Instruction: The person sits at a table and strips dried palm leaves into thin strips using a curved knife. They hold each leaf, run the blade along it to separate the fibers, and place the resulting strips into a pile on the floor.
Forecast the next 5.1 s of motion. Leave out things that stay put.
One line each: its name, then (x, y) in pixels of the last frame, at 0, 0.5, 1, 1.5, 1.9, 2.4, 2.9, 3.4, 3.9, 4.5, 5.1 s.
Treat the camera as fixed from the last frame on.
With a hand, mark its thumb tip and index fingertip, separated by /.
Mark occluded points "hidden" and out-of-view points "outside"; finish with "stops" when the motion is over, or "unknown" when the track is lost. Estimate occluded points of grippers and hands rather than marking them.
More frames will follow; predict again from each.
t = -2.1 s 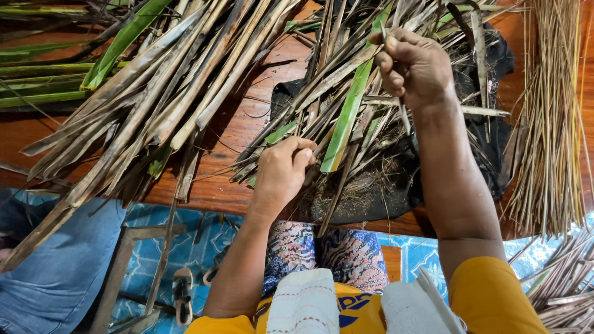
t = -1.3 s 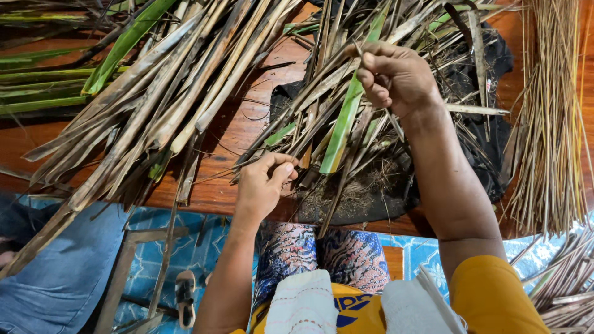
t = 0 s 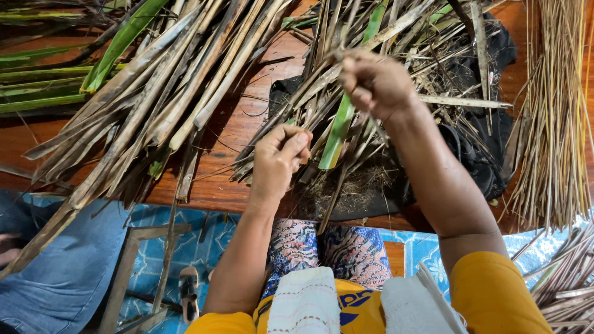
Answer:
black-handled knife: (374, 125) (358, 148) (370, 125) (426, 106) (378, 133) (351, 149) (373, 134) (400, 109) (428, 105) (450, 101) (338, 168)
thin dried palm leaf rib: (320, 107) (305, 108) (321, 104) (348, 100) (296, 120) (298, 111) (321, 104) (345, 104) (351, 119) (278, 143) (284, 128)
left hand: (304, 139)/(309, 140) (301, 116)/(306, 115) (309, 130)/(316, 130) (290, 164)/(295, 167) (282, 135)/(288, 135) (289, 119)/(292, 122) (309, 138)/(312, 141) (317, 164)/(321, 167) (277, 202)/(282, 205) (241, 180)/(245, 182) (279, 128)/(281, 130)
right hand: (349, 64)/(334, 60) (314, 100)/(299, 86) (336, 76)/(333, 81) (418, 26)/(407, 24) (328, 90)/(317, 85) (314, 100)/(301, 85) (349, 64)/(331, 52) (391, 36)/(379, 17) (432, 23)/(429, 11) (470, 5)/outside (294, 130)/(279, 116)

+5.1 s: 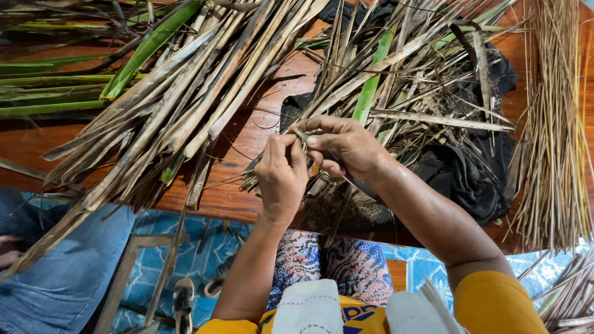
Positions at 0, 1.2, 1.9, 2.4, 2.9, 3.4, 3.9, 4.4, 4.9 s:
black-handled knife: (351, 181) (361, 162) (363, 166) (381, 148) (404, 134) (426, 127) (342, 172) (383, 146) (434, 127)
thin dried palm leaf rib: (300, 141) (313, 125) (315, 126) (329, 122) (340, 124) (334, 118) (292, 152) (320, 130) (317, 122)
left hand: (294, 141)/(296, 143) (309, 131)/(310, 132) (305, 134)/(309, 136) (315, 154)/(319, 155) (303, 178)/(306, 181) (262, 186)/(266, 186) (289, 156)/(296, 155) (296, 168)/(303, 169) (252, 174)/(256, 171)
right hand: (310, 143)/(295, 129) (329, 119)/(318, 109) (327, 121)/(311, 114) (354, 94)/(340, 88) (388, 69)/(371, 64) (421, 57)/(410, 43) (308, 147)/(290, 138) (353, 95)/(339, 88) (439, 44)/(430, 28)

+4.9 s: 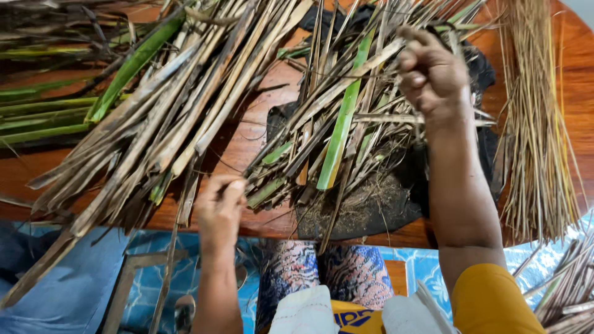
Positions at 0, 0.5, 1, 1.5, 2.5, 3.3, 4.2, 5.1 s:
black-handled knife: (417, 128) (344, 171) (366, 158) (368, 153) (364, 155) (334, 186) (364, 151) (377, 149)
thin dried palm leaf rib: (302, 130) (279, 150) (298, 133) (303, 135) (300, 135) (283, 158) (302, 137) (315, 128)
left hand: (240, 186)/(245, 183) (273, 160)/(278, 156) (286, 160)/(289, 159) (282, 165)/(285, 162) (282, 163)/(281, 162) (278, 158)/(276, 157) (281, 172)/(283, 170) (286, 171)/(291, 165)
right hand: (414, 48)/(404, 32) (306, 136)/(289, 125) (323, 107)/(312, 94) (340, 96)/(323, 84) (328, 102)/(318, 93) (292, 149)/(279, 142) (330, 103)/(317, 92) (349, 84)/(331, 72)

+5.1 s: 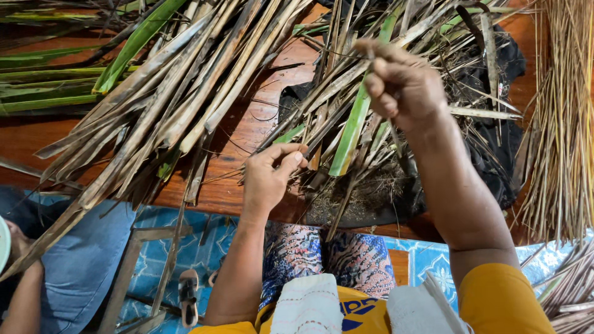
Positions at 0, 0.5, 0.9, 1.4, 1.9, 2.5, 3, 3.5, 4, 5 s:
black-handled knife: (396, 137) (357, 165) (377, 151) (379, 148) (377, 158) (372, 154) (373, 155) (382, 145) (359, 164) (383, 144)
thin dried palm leaf rib: (332, 111) (303, 147) (311, 162) (208, 208) (272, 160) (351, 154) (314, 129) (316, 122) (305, 137) (326, 108)
left hand: (298, 155)/(304, 149) (302, 152)/(299, 145) (313, 161)/(317, 152) (219, 211)/(208, 208) (289, 138)/(283, 142) (361, 183)/(363, 173) (300, 149)/(304, 146) (297, 156)/(304, 153) (301, 151)/(307, 137) (318, 120)/(328, 117)
right hand: (373, 65)/(354, 51) (312, 135)/(297, 130) (337, 104)/(322, 101) (356, 80)/(336, 72) (351, 99)/(331, 95) (345, 95)/(333, 95) (333, 109)/(315, 106) (345, 90)/(333, 85) (316, 140)/(295, 133) (340, 105)/(338, 103)

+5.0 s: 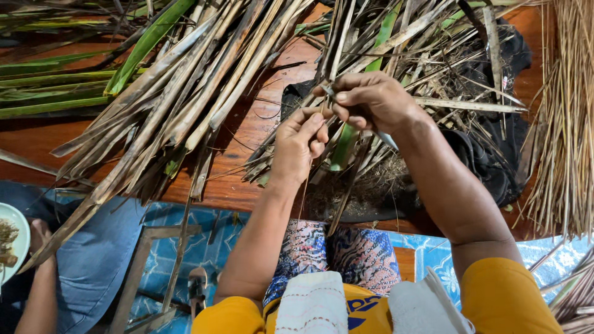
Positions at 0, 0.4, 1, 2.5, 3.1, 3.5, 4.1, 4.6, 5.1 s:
black-handled knife: (382, 136) (390, 130) (399, 104) (428, 106) (352, 150) (367, 141) (424, 108) (358, 152) (421, 115)
thin dried palm leaf rib: (326, 102) (338, 102) (350, 107) (366, 117) (310, 113) (323, 109) (346, 115) (309, 115) (345, 124)
left hand: (319, 115)/(329, 111) (328, 124)/(336, 121) (334, 138)/(339, 141) (321, 167)/(329, 170) (304, 131)/(313, 134) (311, 135)/(320, 140) (303, 175)/(313, 179) (301, 139)/(308, 140) (307, 177)/(318, 181)
right hand: (339, 98)/(337, 97) (352, 82)/(339, 79) (384, 65)/(373, 57) (418, 37)/(408, 34) (315, 127)/(297, 118) (331, 109)/(320, 106) (410, 45)/(400, 41) (314, 128)/(298, 123) (406, 42)/(395, 38)

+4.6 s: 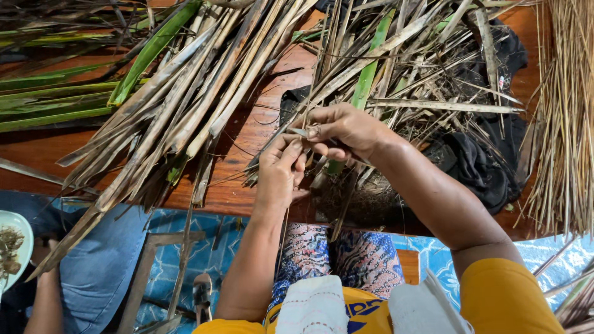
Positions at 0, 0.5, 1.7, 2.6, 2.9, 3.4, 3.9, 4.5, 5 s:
black-handled knife: (355, 156) (417, 117) (389, 124) (367, 150) (407, 113) (334, 156) (407, 124) (344, 161) (377, 137)
thin dried palm leaf rib: (305, 121) (341, 128) (338, 124) (313, 129) (346, 131) (308, 125) (354, 128) (308, 121) (322, 125)
left hand: (299, 145)/(306, 145) (306, 182)/(317, 186) (315, 186)/(320, 189) (307, 183)/(307, 185) (308, 200)/(311, 204) (299, 177)/(300, 177) (320, 203)/(325, 213) (299, 160)/(311, 165) (296, 178)/(306, 179)
right hand: (311, 134)/(295, 129) (399, 47)/(388, 44) (358, 73)/(348, 78) (323, 118)/(311, 122) (383, 49)/(372, 47) (312, 151)/(293, 152) (384, 48)/(376, 53) (309, 148)/(297, 148) (339, 96)/(331, 97)

